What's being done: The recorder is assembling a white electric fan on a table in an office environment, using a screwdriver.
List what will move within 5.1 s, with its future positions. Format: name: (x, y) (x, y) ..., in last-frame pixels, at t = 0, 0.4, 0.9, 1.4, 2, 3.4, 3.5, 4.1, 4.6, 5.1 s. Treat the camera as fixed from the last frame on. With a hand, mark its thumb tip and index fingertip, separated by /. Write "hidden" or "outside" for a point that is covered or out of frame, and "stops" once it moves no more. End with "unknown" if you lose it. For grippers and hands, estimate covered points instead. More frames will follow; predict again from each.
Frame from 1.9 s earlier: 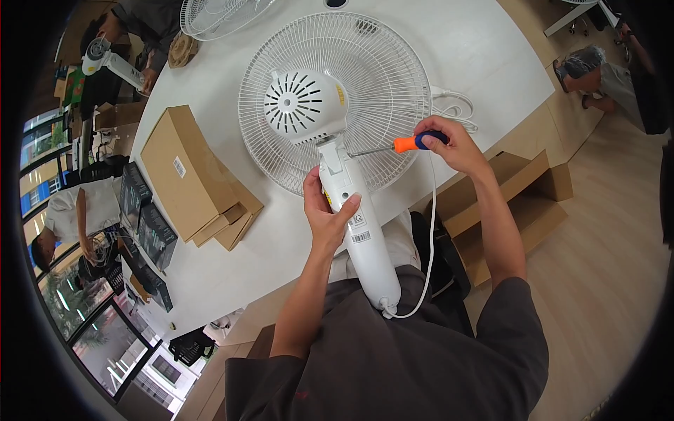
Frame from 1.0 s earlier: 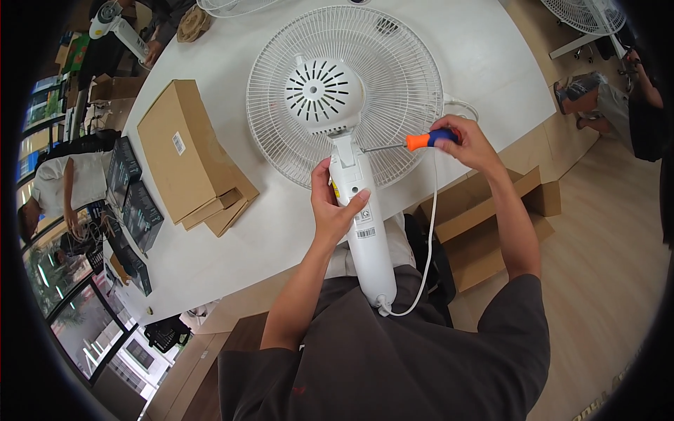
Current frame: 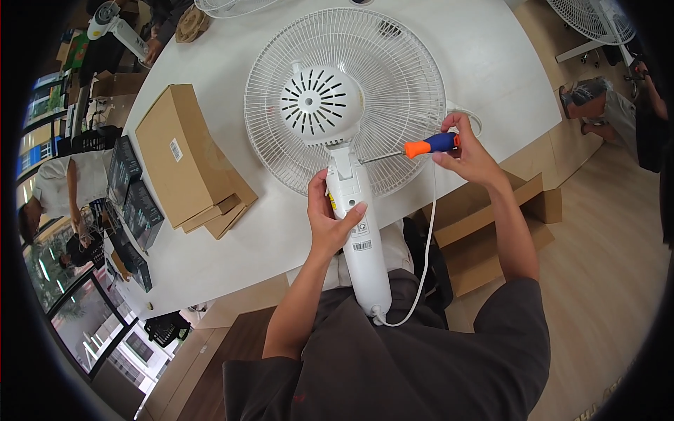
white electric fan: (337, 134) (338, 136) (335, 143) (327, 141) (319, 144) (321, 145) (322, 144) (325, 142) stops
orange and blue screwdriver: (415, 149) (415, 156) (411, 156) (398, 157) (384, 184) (383, 191) (383, 190) (384, 185) (386, 180) (387, 178)
left hand: (363, 206)/(330, 169) (365, 206)/(330, 169) (361, 210)/(328, 175) (337, 209)/(310, 169) (321, 211)/(301, 167) (322, 210)/(303, 168) (322, 209)/(304, 166) (324, 209)/(307, 165) (327, 207)/(310, 165) (331, 210)/(313, 168)
right hand: (439, 137)/(443, 131) (434, 158)/(437, 139) (429, 144)/(438, 142) (420, 161)/(424, 144) (396, 202)/(403, 183) (388, 187)/(383, 203) (386, 191)/(386, 198) (388, 187)/(388, 176) stops

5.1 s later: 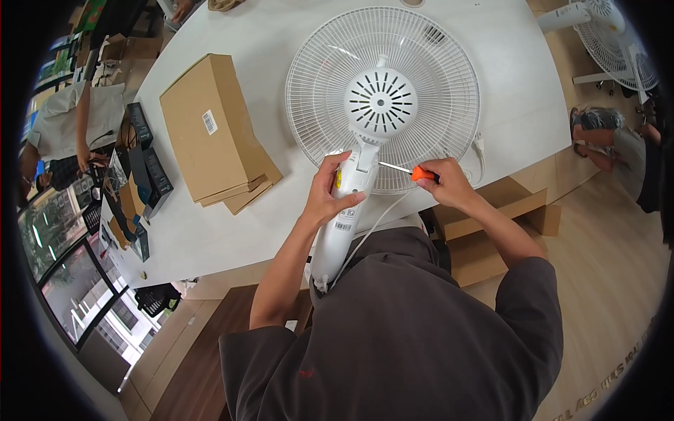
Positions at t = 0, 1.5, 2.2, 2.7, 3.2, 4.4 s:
white electric fan: (372, 133) (376, 112) (377, 122) (381, 127) stops
orange and blue screwdriver: (418, 174) (420, 172) (425, 157) (430, 177) (430, 178) (424, 187)
left hand: (366, 198)/(351, 155) (367, 184)/(357, 141) (375, 187)/(359, 148) (372, 192)/(363, 151) (370, 191)/(362, 150) (366, 194)/(362, 152)
right hand: (420, 179)/(420, 172) (416, 168)/(412, 168) (423, 165)/(426, 152) (428, 179)/(422, 181) (426, 186)/(433, 172) (416, 196)/(425, 177)

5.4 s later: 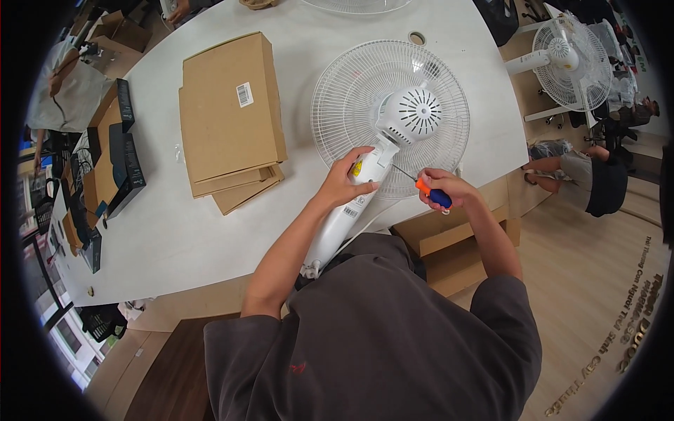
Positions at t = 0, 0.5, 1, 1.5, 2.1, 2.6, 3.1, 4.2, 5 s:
orange and blue screwdriver: (423, 186) (422, 179) (423, 183) (422, 177) (419, 183) (417, 181) (421, 185) (421, 169) (422, 166)
right hand: (421, 179)/(418, 185) (420, 183)/(424, 174) (419, 177)/(417, 180) (420, 182)/(423, 171) (415, 191)/(417, 184) (417, 183)/(418, 174) (415, 179)/(413, 179) (421, 175)/(437, 163) (431, 176)/(438, 166)

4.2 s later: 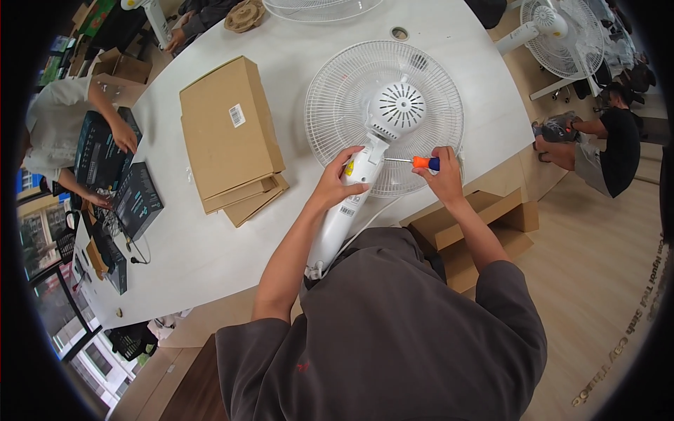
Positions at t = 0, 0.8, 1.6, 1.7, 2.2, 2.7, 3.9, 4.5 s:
white electric fan: hidden (378, 128) (363, 127) (362, 125) (369, 130) (374, 127) (381, 126) (384, 125)
orange and blue screwdriver: (419, 162) (418, 158) (411, 158) (410, 158) (408, 166) (404, 175) (408, 181) (420, 168)
right hand: (420, 168)/(435, 154) (429, 167)/(434, 156) (414, 166)/(422, 157) (413, 166)/(421, 157) (414, 178)/(421, 166) (410, 172)/(407, 188) (417, 176)/(404, 191) (428, 190)/(425, 173)

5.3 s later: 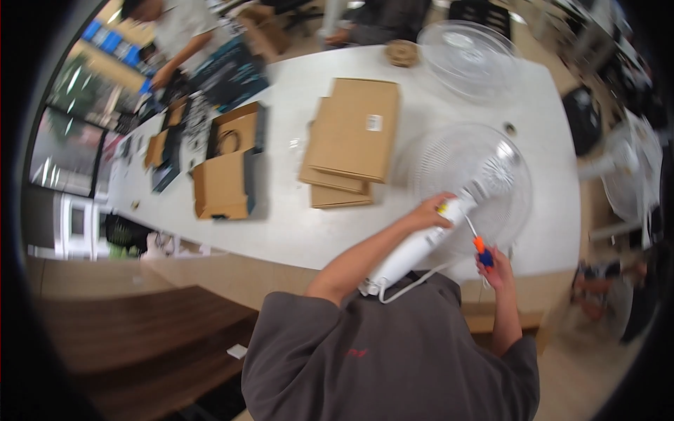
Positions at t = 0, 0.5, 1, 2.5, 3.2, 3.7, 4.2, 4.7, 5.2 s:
white electric fan: (476, 189) (467, 193) (467, 190) (460, 194) (463, 194) (468, 189) (462, 193) stops
left hand: (449, 227)/(454, 199) (440, 231)/(448, 203) (440, 230)/(448, 201) (431, 233)/(439, 204) (434, 232)/(442, 203) (437, 229)/(445, 200) stops
right hand: (496, 245)/(482, 248) (486, 246)/(470, 262) (482, 245)/(494, 240) (492, 243)/(483, 251) (478, 253)/(476, 255) (492, 238)/(484, 248) (497, 235)/(486, 245) (486, 238)/(478, 253) (485, 235)/(476, 249)

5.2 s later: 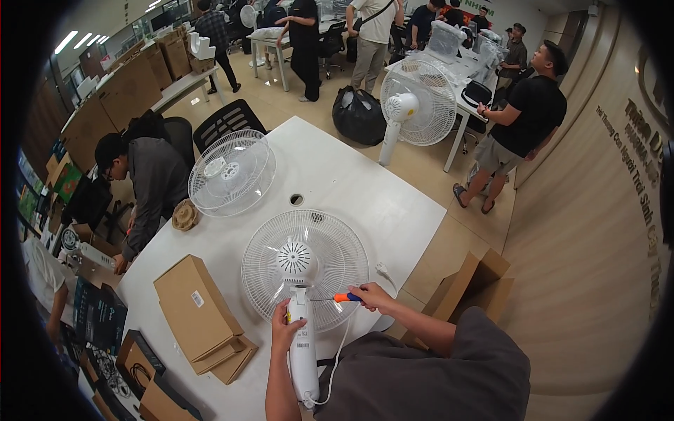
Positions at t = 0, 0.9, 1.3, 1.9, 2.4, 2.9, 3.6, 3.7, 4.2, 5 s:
right hand: (349, 287)/(356, 300) (349, 298)/(350, 288) (343, 287)/(346, 294) (347, 314)/(350, 298) (345, 300)/(348, 304) (347, 304)/(351, 297) (353, 301)/(356, 297) (352, 300)/(354, 297) (352, 297)/(353, 299) (347, 292)/(351, 302)

